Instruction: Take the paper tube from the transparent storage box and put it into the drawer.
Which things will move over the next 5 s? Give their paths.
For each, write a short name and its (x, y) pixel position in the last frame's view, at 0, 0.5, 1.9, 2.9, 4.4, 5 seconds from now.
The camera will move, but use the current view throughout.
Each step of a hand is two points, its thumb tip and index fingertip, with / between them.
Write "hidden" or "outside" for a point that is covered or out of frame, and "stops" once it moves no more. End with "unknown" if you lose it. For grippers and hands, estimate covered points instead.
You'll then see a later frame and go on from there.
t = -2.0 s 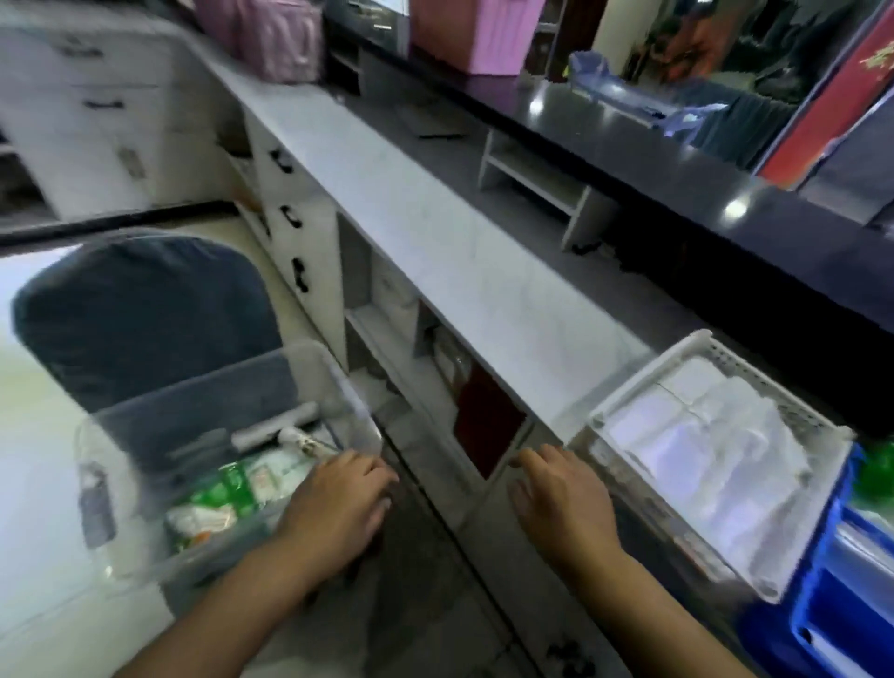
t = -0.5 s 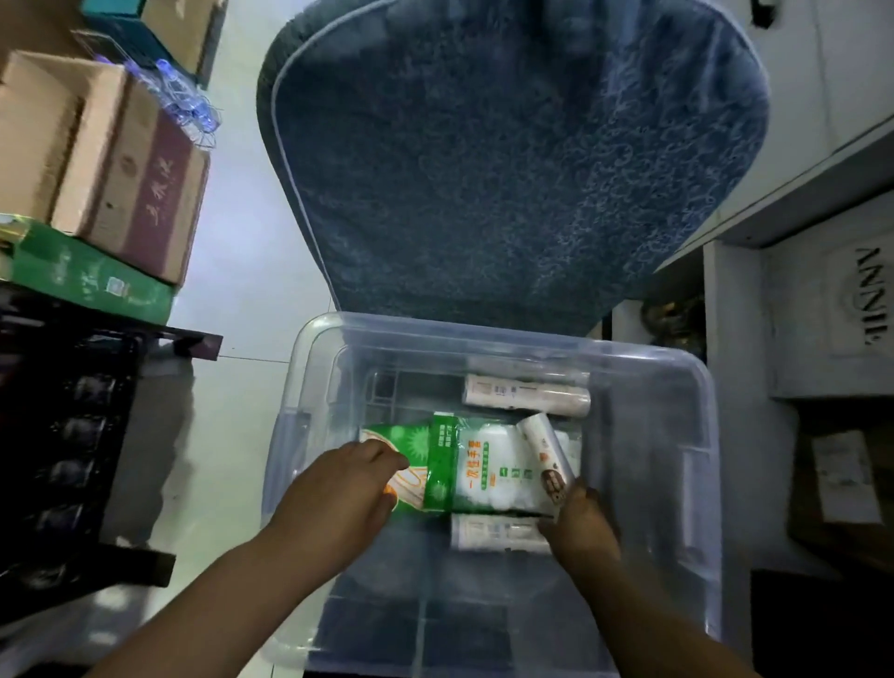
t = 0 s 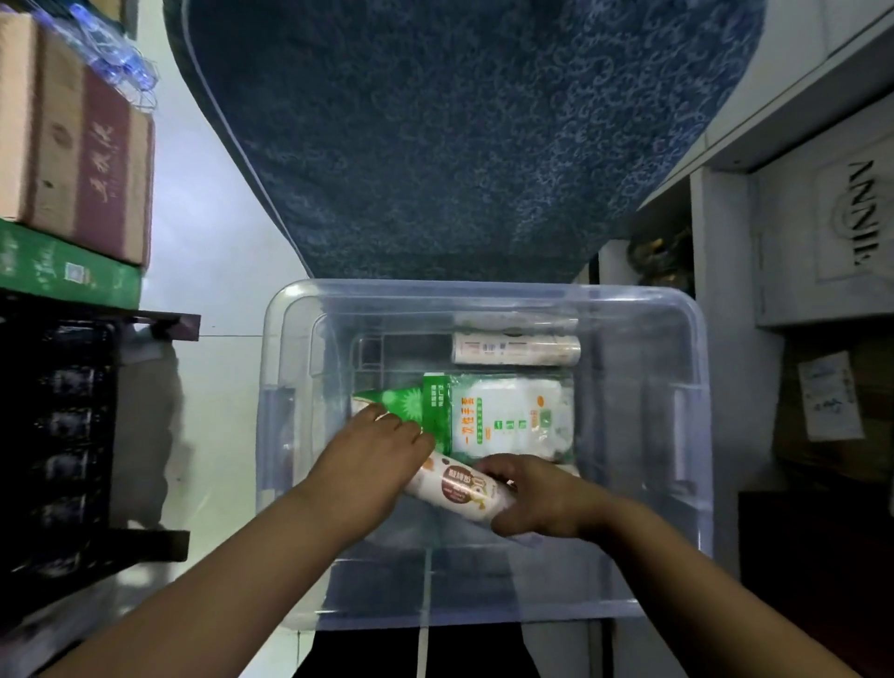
white roll with brown printed label: (454, 486) (411, 405) hidden hidden hidden hidden
white roll with brown printed label: (503, 482) (502, 482) hidden outside hidden hidden
left hand: (369, 531)/(401, 479) (324, 462)/(336, 408) unknown
right hand: (496, 524)/(466, 482) (523, 499)/(519, 460) unknown

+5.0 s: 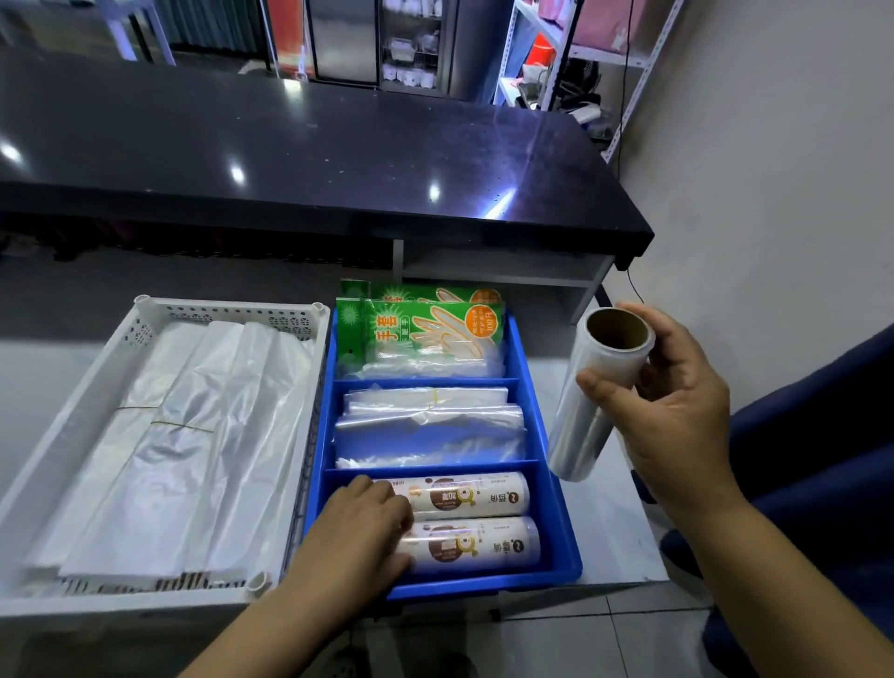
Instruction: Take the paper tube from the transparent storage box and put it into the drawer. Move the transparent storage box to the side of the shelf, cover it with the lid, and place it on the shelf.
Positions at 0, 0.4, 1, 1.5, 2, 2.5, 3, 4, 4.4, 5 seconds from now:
plain cling film roll with cardboard core: (596, 394) (441, 416) (477, 505) (461, 518) stops
left hand: (419, 554)/(413, 523) (330, 446)/(334, 445) (305, 449)/(320, 452) (224, 576)/(239, 573) outside unknown
right hand: (592, 376)/(619, 306) (413, 461)/(407, 377) (378, 539)/(352, 467) (341, 556)/(317, 488) outside outside outside outside outside outside

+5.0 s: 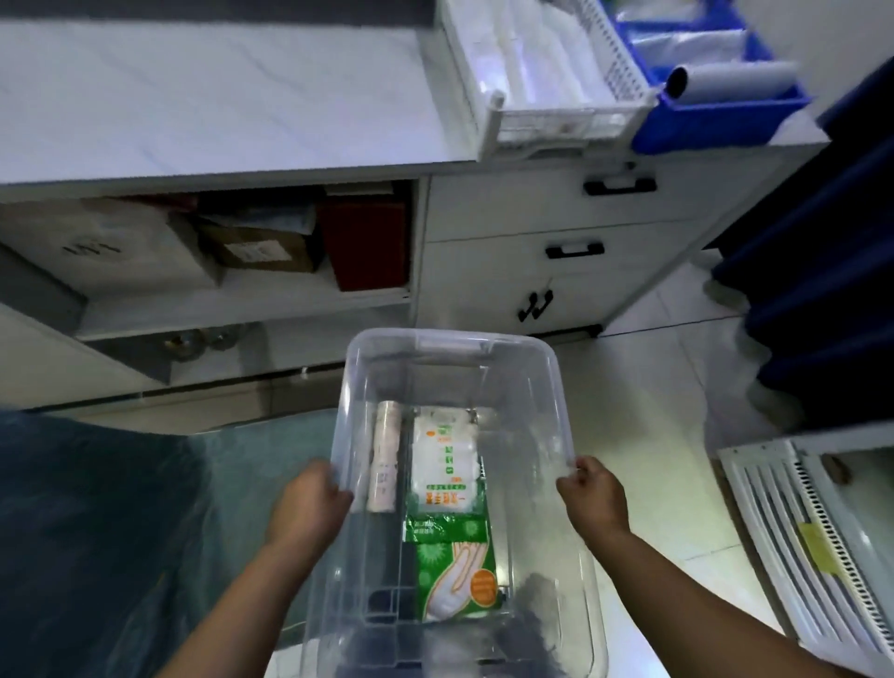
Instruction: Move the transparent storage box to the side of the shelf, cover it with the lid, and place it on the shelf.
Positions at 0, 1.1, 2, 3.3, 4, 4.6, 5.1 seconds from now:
transparent storage box: (458, 510) (885, 339) outside outside outside outside outside
left hand: (351, 490)/(341, 483) (839, 251)/(839, 241) (881, 92)/(887, 83) outside outside outside outside
right hand: (571, 481)/(569, 472) outside outside outside outside outside outside

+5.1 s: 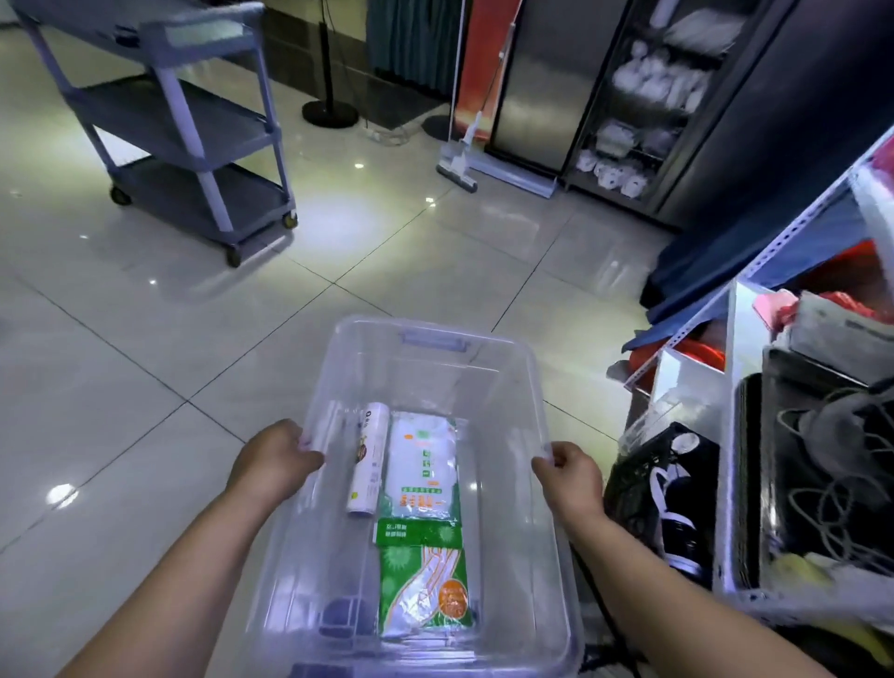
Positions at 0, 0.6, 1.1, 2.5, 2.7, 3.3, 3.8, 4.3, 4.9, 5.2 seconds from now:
transparent storage box: (422, 503) (439, 319) (550, 259) (579, 350) (575, 356) stops
transparent box lid: hidden (668, 435) (668, 435) (668, 435) (668, 435) (668, 435) (674, 442) (671, 405) (604, 378) (572, 382)
left hand: (314, 456)/(304, 449) (378, 265)/(376, 258) (514, 211)/(510, 207) (565, 317)/(563, 316) (560, 324)/(559, 323) (591, 322)/(595, 325) (629, 314)/(634, 321) (632, 313)/(636, 321) (591, 313)/(591, 312) (557, 316)/(560, 318)
right hand: (541, 462)/(539, 462) (531, 317)/(532, 317) (624, 270)/(630, 272) (611, 375)/(614, 381) (608, 382)/(610, 388) (628, 367)/(632, 366) (688, 380)/(690, 396) (640, 343)/(642, 341) (589, 356)/(593, 365) (569, 386)/(571, 398)

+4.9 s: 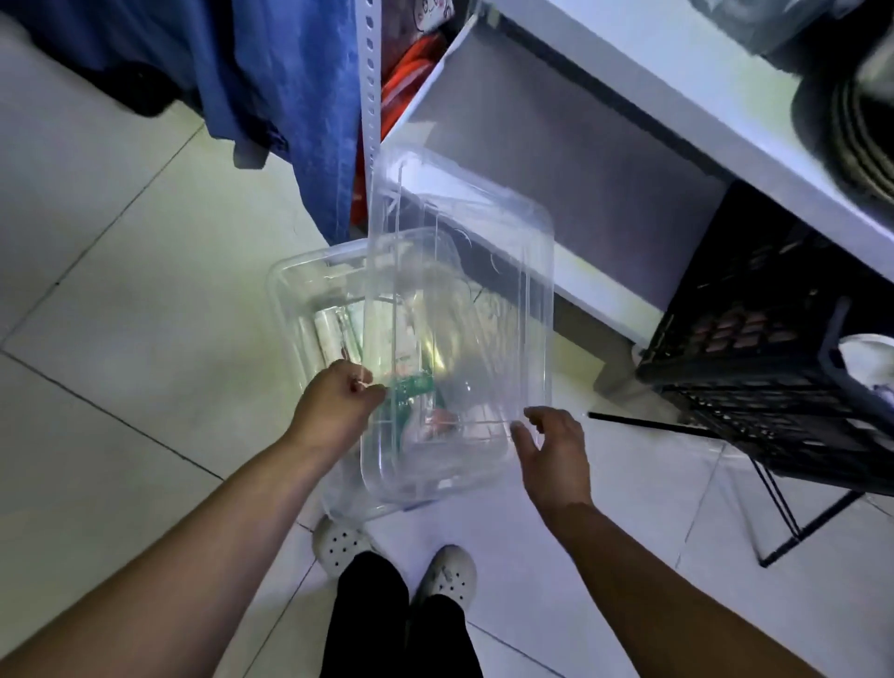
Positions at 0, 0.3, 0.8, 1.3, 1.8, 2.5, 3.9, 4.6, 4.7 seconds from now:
transparent box lid: (458, 328) (415, 363) (396, 363) (386, 377) (391, 375) (380, 376) (412, 393) (398, 390) (396, 387)
left hand: (374, 388)/(368, 384) (312, 437)/(314, 421) (308, 461)/(312, 445) (346, 496)/(355, 489) (380, 481)/(340, 469) (412, 458)/(411, 389) (327, 313)/(295, 273) (321, 415)/(308, 421) (322, 417)/(313, 419)
right hand: (518, 428)/(530, 414) (510, 434)/(523, 424) (492, 420)/(505, 407) (495, 396)/(506, 391) (510, 426)/(541, 413) (484, 457)/(488, 473) (409, 392)/(417, 351) (510, 411)/(527, 405) (511, 409)/(523, 405)

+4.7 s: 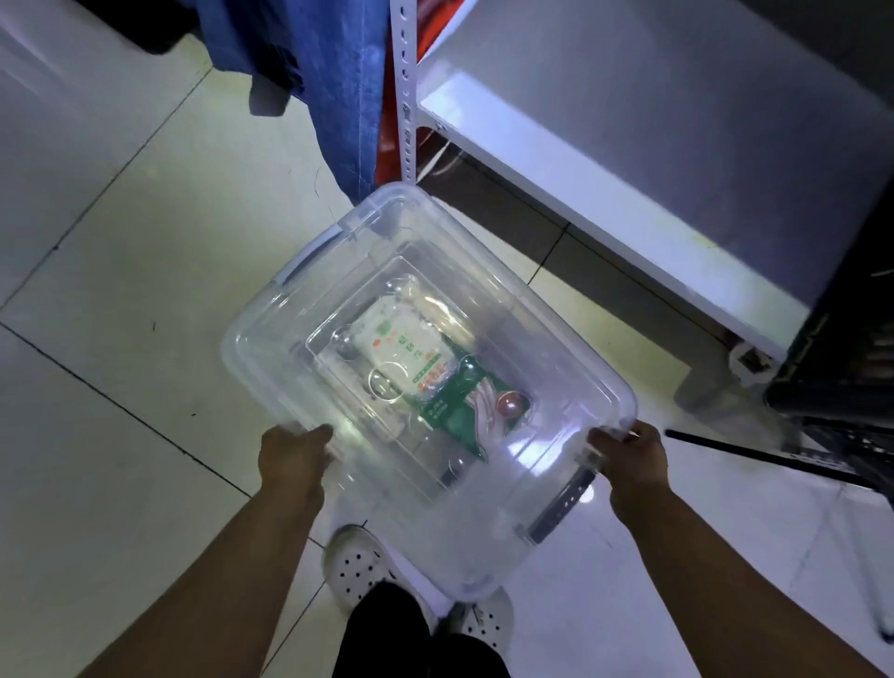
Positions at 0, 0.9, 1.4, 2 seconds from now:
transparent storage box: (430, 391) (762, 343) outside outside
transparent box lid: (430, 386) (772, 303) outside outside
left hand: (328, 431)/(314, 437) (444, 240)/(410, 235) (586, 125)/(579, 87) outside
right hand: (585, 435)/(601, 431) outside outside (871, 82)/(859, 130)

